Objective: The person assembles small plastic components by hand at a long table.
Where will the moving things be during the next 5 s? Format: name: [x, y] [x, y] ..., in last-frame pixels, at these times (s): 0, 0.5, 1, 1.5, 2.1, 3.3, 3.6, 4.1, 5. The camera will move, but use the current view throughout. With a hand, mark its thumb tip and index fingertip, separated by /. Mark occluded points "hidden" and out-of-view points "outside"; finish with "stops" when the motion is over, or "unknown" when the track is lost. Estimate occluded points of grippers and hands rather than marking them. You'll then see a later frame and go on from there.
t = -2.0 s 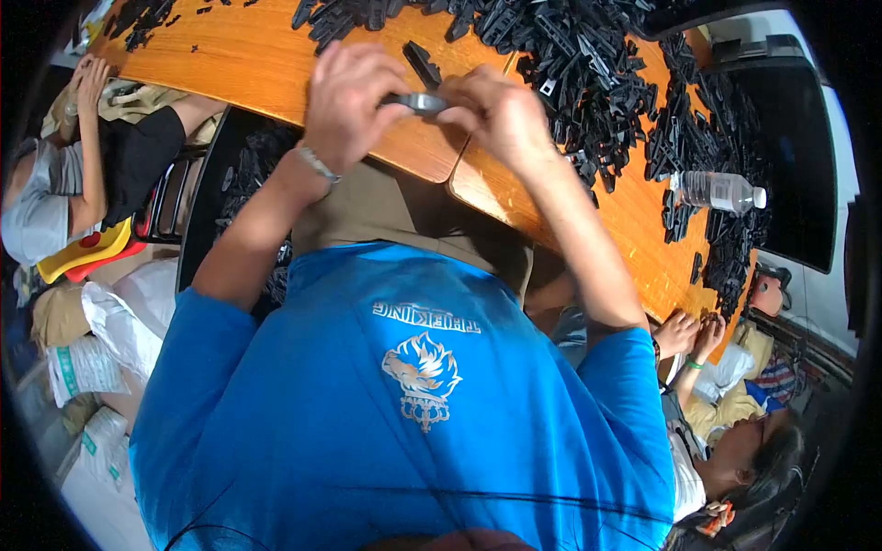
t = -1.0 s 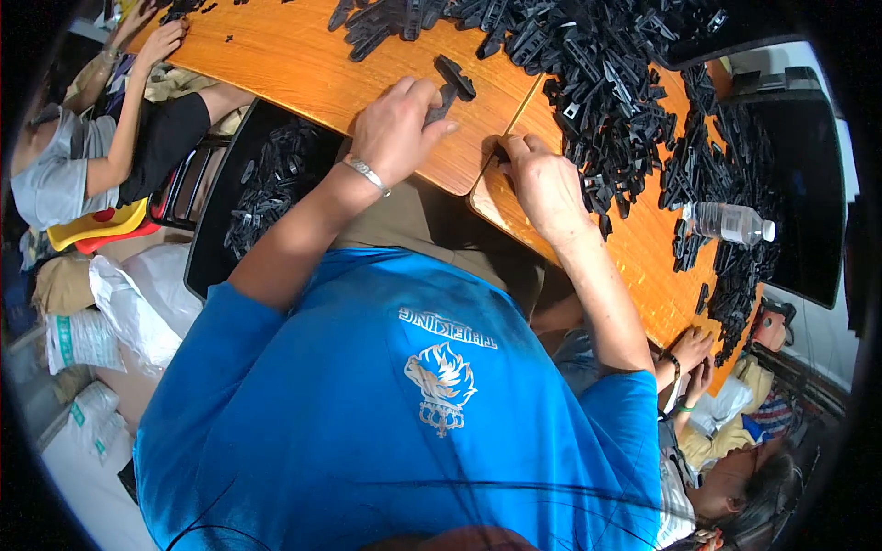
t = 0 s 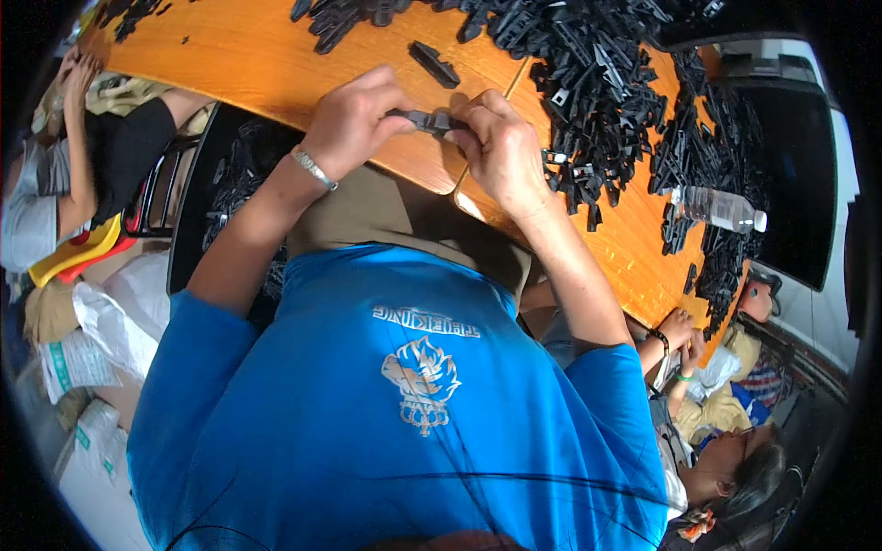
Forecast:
black plastic clip half: [415, 120] [396, 131] hidden hidden hidden hidden hidden hidden hidden
black clip half with metal spring: [449, 123] [411, 136] hidden hidden hidden hidden hidden hidden hidden
black plastic clip half: [434, 63] [434, 63] [442, 69] [418, 113] [398, 102] [382, 87] [393, 86] [384, 91] [392, 89]
black clip half with metal spring: hidden hidden hidden [510, 150] [443, 102] [414, 87] [450, 75] [423, 85] [440, 87]
left hand: [403, 125]/[403, 108] [377, 132]/[379, 115] [431, 61]/[437, 44] [405, 121]/[396, 111] [397, 109]/[395, 91] [384, 96]/[380, 81] [378, 91]/[370, 80] [388, 96]/[379, 81] [389, 95]/[385, 80]
right hand: [456, 137]/[458, 118] [437, 150]/[431, 134] [545, 182]/[543, 166] [525, 165]/[518, 146] [452, 114]/[446, 96] [407, 99]/[411, 80] [444, 79]/[456, 68] [426, 97]/[425, 73] [432, 98]/[437, 69]

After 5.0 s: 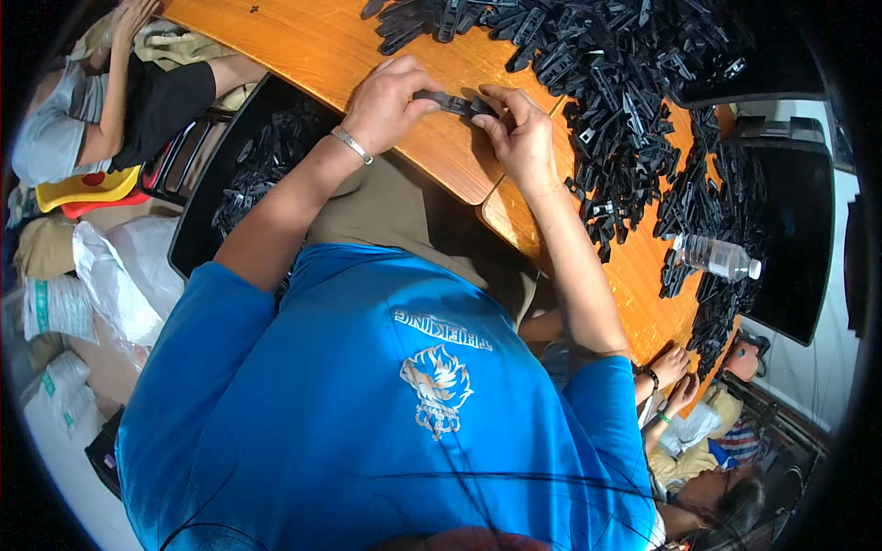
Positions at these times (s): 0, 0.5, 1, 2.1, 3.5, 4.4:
black plastic clip half: hidden hidden hidden [405, 37] [445, 114] [427, 98]
black clip half with metal spring: hidden hidden hidden [554, 156] [484, 133] [449, 101]
left hand: [435, 106]/[434, 91] [433, 104]/[430, 89] [436, 105]/[435, 90] [405, 49]/[403, 25] [423, 118]/[438, 100] [425, 110]/[425, 95]
right hand: [474, 116]/[483, 91] [474, 120]/[481, 98] [459, 112]/[467, 94] [557, 166]/[564, 150] [474, 147]/[488, 131] [446, 115]/[451, 100]

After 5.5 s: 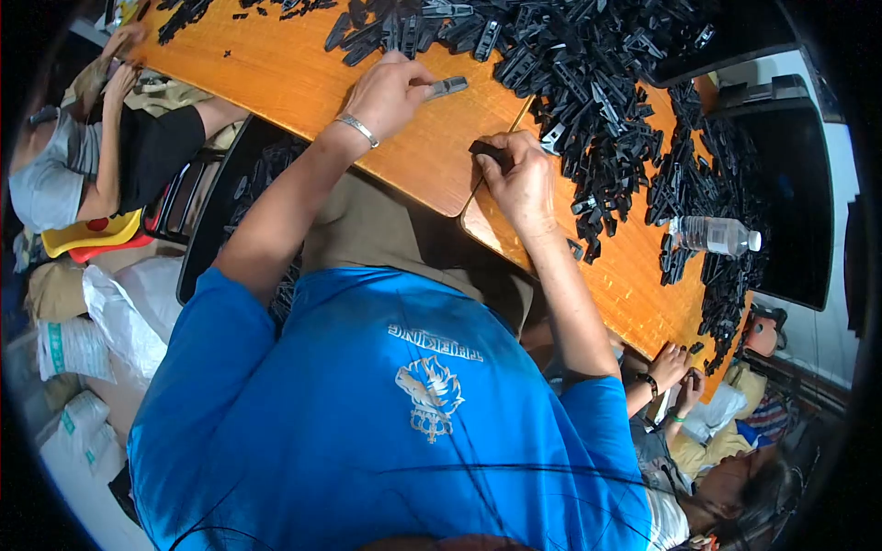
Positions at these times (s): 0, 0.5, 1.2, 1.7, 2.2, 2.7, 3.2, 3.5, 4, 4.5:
black plastic clip half: [445, 87] [435, 106] [314, 151] hidden hidden hidden hidden hidden hidden hidden
black clip half with metal spring: [489, 152] [473, 107] [326, 152] hidden hidden hidden hidden hidden hidden hidden
black plastic clip half: hidden hidden hidden [407, 52] [441, 78] [433, 101] [426, 112] [430, 118] [355, 141] hidden
black clip half with metal spring: hidden hidden hidden [537, 160] [496, 164] [490, 176] [466, 115] [467, 117] [366, 142] hidden
left hand: [424, 89]/[425, 75] [428, 111]/[427, 98] [287, 155]/[304, 138] [394, 65]/[407, 42] [421, 83]/[424, 71] [426, 87]/[427, 80] [423, 119]/[417, 108] [425, 123]/[420, 110] [328, 146]/[340, 134] [424, 43]/[443, 33]
right hand: [485, 160]/[490, 147] [470, 121]/[477, 97] [536, 137]/[543, 123] [523, 170]/[529, 149] [477, 172]/[484, 154] [485, 183]/[487, 163] [466, 130]/[469, 109] [469, 130]/[470, 110] [482, 153]/[476, 136] [541, 168]/[546, 159]

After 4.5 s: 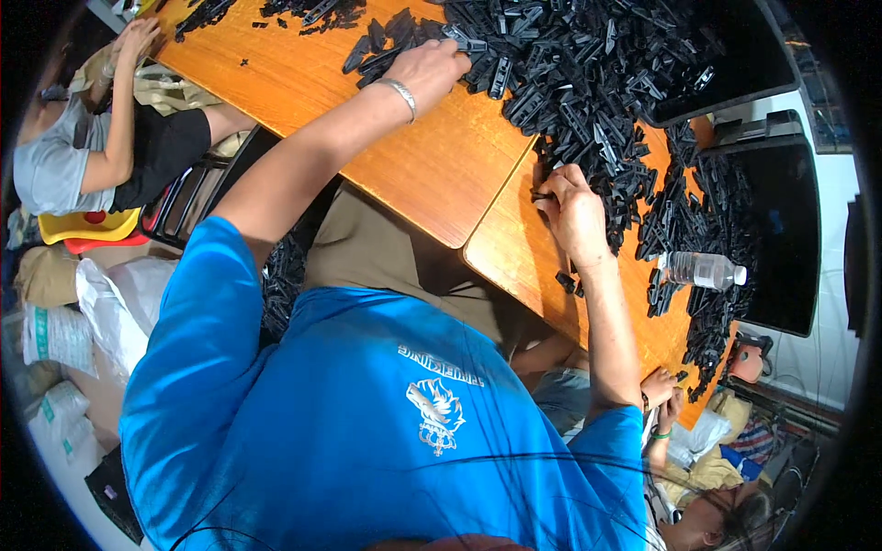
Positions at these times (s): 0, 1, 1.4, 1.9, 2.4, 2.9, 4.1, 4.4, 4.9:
black plastic clip half: [466, 48] [417, 150] [420, 153] [383, 161] hidden hidden hidden hidden hidden
black clip half with metal spring: [543, 196] [456, 154] [458, 153] [395, 164] hidden hidden hidden hidden hidden
black clip half with metal spring: hidden hidden hidden hidden [547, 170] [496, 161] [459, 151] [456, 157] [427, 159]
left hand: [441, 72]/[460, 63] [415, 157]/[412, 142] [415, 159]/[412, 144] [364, 168]/[367, 155] [480, 90]/[490, 67] [461, 84]/[468, 71] [418, 155]/[419, 138] [414, 160]/[412, 146] [401, 162]/[404, 147]
right hand: [543, 202]/[548, 194] [458, 171]/[466, 150] [454, 169]/[461, 147] [440, 178]/[442, 160] [556, 182]/[555, 164] [500, 173]/[509, 161] [458, 161]/[466, 145] [456, 172]/[458, 152] [439, 163]/[440, 147]

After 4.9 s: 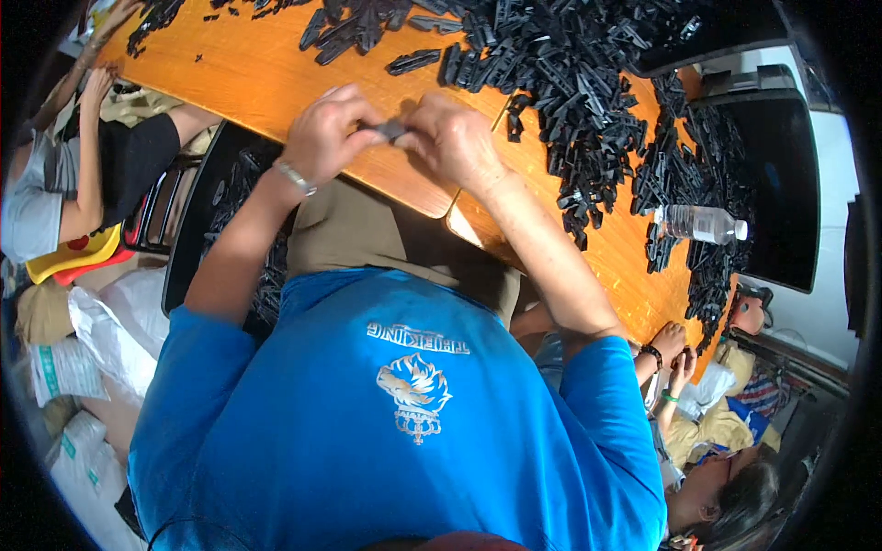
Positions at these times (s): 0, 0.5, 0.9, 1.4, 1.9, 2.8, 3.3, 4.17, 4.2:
black plastic clip half: [413, 61] [420, 59] [427, 95] [422, 126] [402, 120] hidden hidden hidden hidden
black clip half with metal spring: hidden [519, 128] [449, 140] [458, 136] [439, 120] hidden hidden hidden hidden
black plastic clip half: hidden hidden hidden hidden hidden hidden [438, 81] [405, 118] [406, 118]
black clip half with metal spring: hidden hidden hidden hidden hidden [513, 112] [493, 136] [456, 126] [451, 122]
left hand: [370, 137]/[371, 121] [410, 67]/[405, 49] [412, 108]/[417, 95] [400, 108]/[421, 98] [395, 128]/[394, 112] [441, 68]/[456, 61] [422, 85]/[420, 72] [398, 126]/[399, 104] [392, 125]/[393, 104]
right hand: [411, 133]/[409, 117] [511, 138]/[521, 123] [448, 146]/[451, 128] [456, 150]/[465, 135] [438, 136]/[441, 116] [525, 120]/[510, 102] [499, 153]/[486, 129] [468, 141]/[465, 124] [463, 139]/[460, 122]

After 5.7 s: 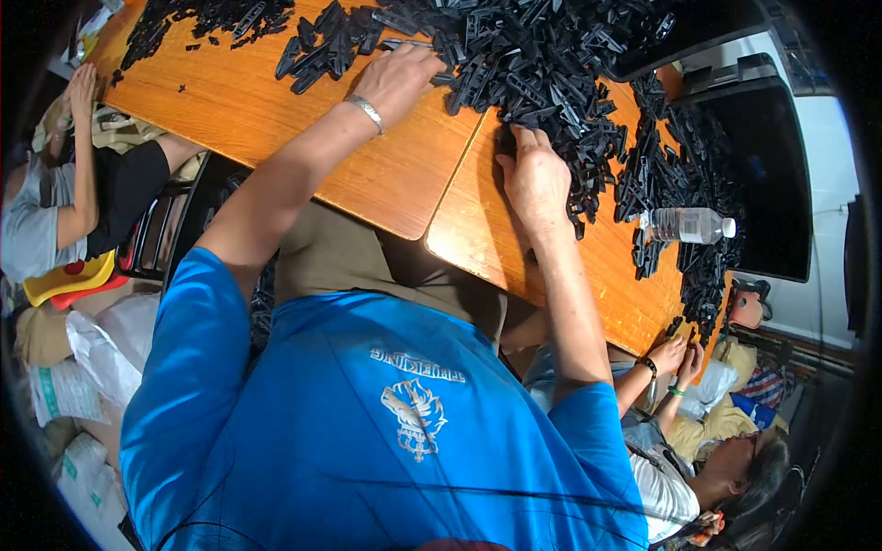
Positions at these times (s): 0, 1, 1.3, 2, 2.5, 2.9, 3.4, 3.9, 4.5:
black plastic clip half: hidden [395, 120] [398, 134] [385, 138] [361, 148] hidden hidden hidden hidden
black clip half with metal spring: hidden [465, 146] [440, 154] [421, 135] [374, 150] hidden hidden hidden hidden
black plastic clip half: hidden [405, 46] [405, 46] [405, 46] [405, 46] [405, 46] [420, 50] [404, 143] [377, 129]
black clip half with metal spring: hidden hidden hidden hidden hidden [485, 167] [477, 171] [461, 174] [413, 120]
left hand: [427, 83]/[440, 65] [393, 129]/[389, 115] [390, 140]/[385, 123] [379, 147]/[371, 134] [352, 158]/[343, 147] [310, 131]/[311, 117] [409, 52]/[408, 43] [393, 142]/[397, 138] [375, 137]/[368, 124]
right hand: [502, 155]/[515, 129] [468, 157]/[464, 136] [444, 167]/[442, 151] [423, 149]/[421, 127] [417, 153]/[415, 132] [487, 183]/[491, 157] [483, 183]/[479, 164] [479, 189]/[470, 170] [418, 131]/[413, 109]

